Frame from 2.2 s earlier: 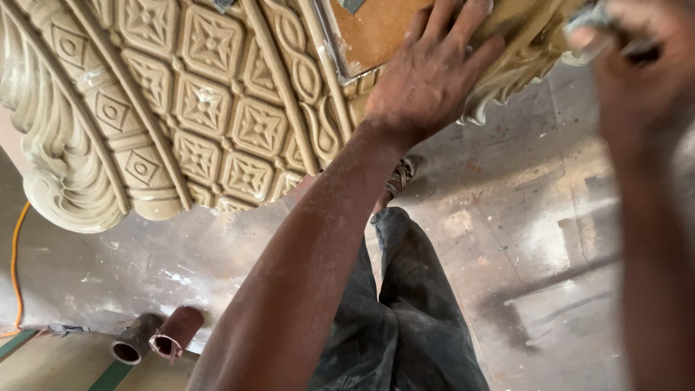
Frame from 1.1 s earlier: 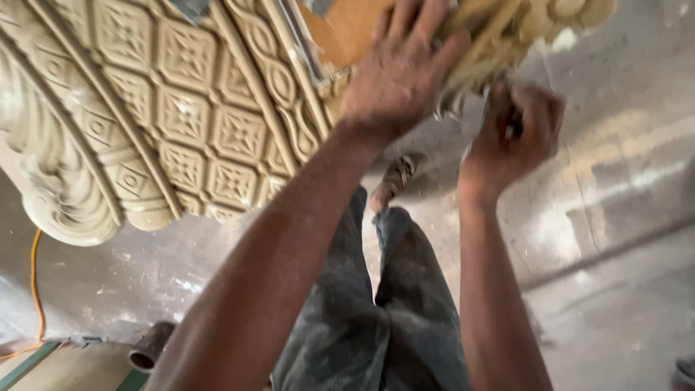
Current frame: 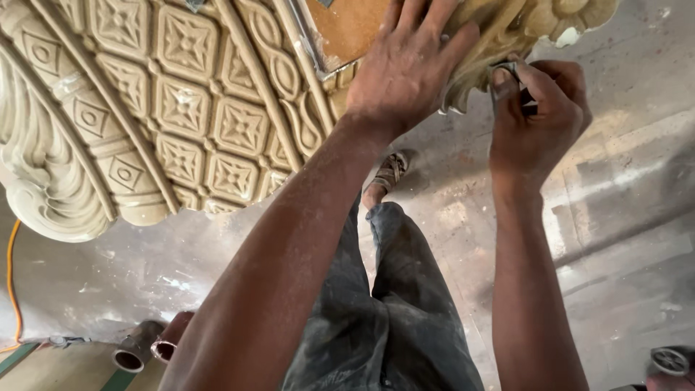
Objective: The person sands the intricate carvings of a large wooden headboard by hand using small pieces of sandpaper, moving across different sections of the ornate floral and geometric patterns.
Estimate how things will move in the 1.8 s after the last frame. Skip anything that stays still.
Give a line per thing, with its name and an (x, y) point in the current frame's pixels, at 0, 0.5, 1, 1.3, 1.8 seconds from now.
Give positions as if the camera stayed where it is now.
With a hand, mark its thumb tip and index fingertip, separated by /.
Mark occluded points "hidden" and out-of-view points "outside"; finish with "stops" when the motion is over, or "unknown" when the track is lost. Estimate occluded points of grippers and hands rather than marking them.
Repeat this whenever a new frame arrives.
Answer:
small folded grey sandpaper piece: (511, 73) (481, 101) (551, 60) outside hidden
left hand: (447, 48)/(472, 24) (460, 43)/(485, 10) (464, 60)/(477, 23) (465, 50)/(474, 8) (433, 36)/outside
right hand: (503, 76)/(505, 73) (483, 104)/(486, 108) (512, 65)/(521, 68) (508, 36)/(496, 50) (512, 43)/(504, 45)

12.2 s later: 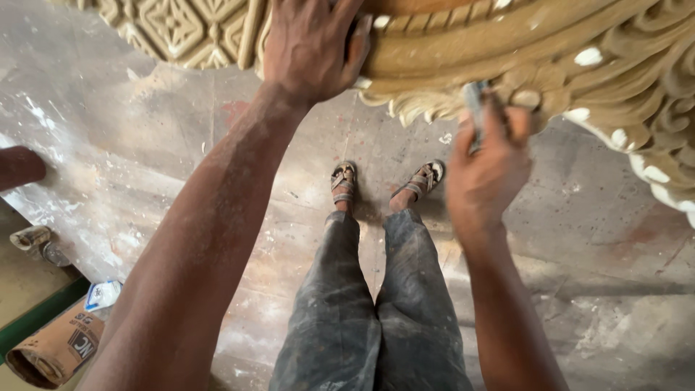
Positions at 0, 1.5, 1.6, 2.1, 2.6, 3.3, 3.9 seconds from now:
small folded grey sandpaper piece: (476, 105) (480, 59) (473, 49) hidden hidden hidden hidden
right hand: (486, 115)/(494, 91) (529, 89)/(494, 93) (552, 64)/(544, 66) (617, 27)/(624, 1) (615, 29)/(622, 5) (621, 30)/(623, 5) (612, 33)/(615, 9)

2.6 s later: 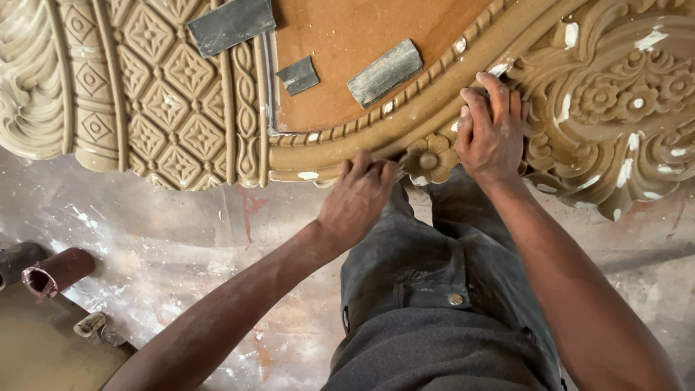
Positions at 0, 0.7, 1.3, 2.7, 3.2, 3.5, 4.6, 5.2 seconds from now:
left hand: (371, 192)/(387, 163) (373, 180)/(403, 169) (366, 185)/(393, 171) (384, 143)/(397, 155) (361, 153)/(391, 165) (357, 170)/(386, 177) (353, 156)/(373, 157) (389, 179)/(390, 164)

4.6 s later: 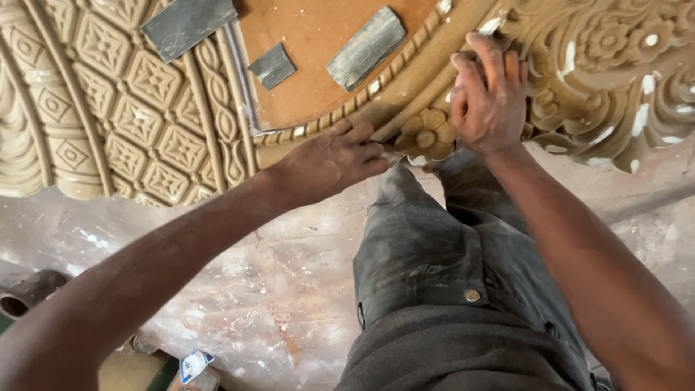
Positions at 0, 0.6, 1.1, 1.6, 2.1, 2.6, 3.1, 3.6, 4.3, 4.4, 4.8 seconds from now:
small folded grey sandpaper piece: hidden (394, 149) (391, 155) (398, 138) (393, 144) (401, 148) (406, 169) (408, 157) (409, 139) stops
left hand: (346, 145)/(368, 143) (387, 164)/(386, 149) (378, 186)/(389, 156) (386, 171)/(393, 143) (382, 168)/(394, 149) (384, 194)/(403, 165) (403, 202)/(419, 178) (413, 168)/(439, 151) (404, 184)/(421, 169) (399, 177)/(419, 158) (395, 171)/(424, 160)
right hand: (472, 79)/(463, 61) (468, 73)/(462, 58) (465, 77)/(459, 59) (467, 76)/(459, 61) (465, 79)/(457, 64) (466, 71)/(460, 56) (470, 79)/(463, 62) (506, 75)/(500, 58) (506, 74)/(501, 54) (505, 73)/(501, 53) (514, 72)/(505, 55)

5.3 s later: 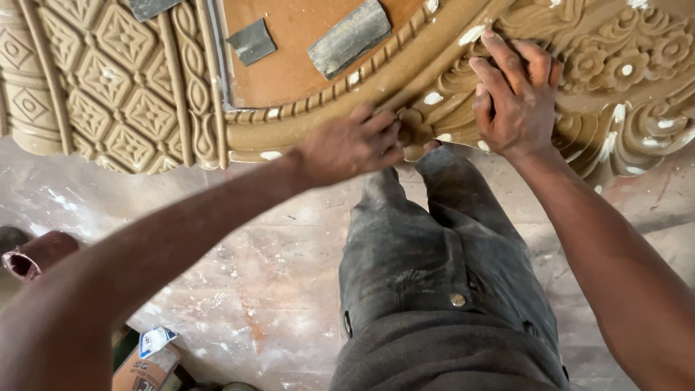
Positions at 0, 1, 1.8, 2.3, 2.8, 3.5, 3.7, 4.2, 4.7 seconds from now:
small folded grey sandpaper piece: hidden hidden (393, 158) (422, 168) (432, 120) (417, 121) (427, 133) (423, 116) (414, 126)
left hand: (357, 139)/(395, 148) (394, 177)/(412, 158) (403, 192)/(406, 156) (412, 172)/(412, 160) (241, 96)/(238, 72) (242, 98)/(232, 79) (245, 98)/(237, 78) stops
right hand: (487, 86)/(479, 66) (483, 85)/(478, 66) (481, 82)/(473, 59) (425, 180)/(414, 144) (416, 132)/(427, 93) (410, 126)/(427, 117) (413, 130)/(426, 128) (415, 119)/(422, 118) (404, 131)/(418, 121)

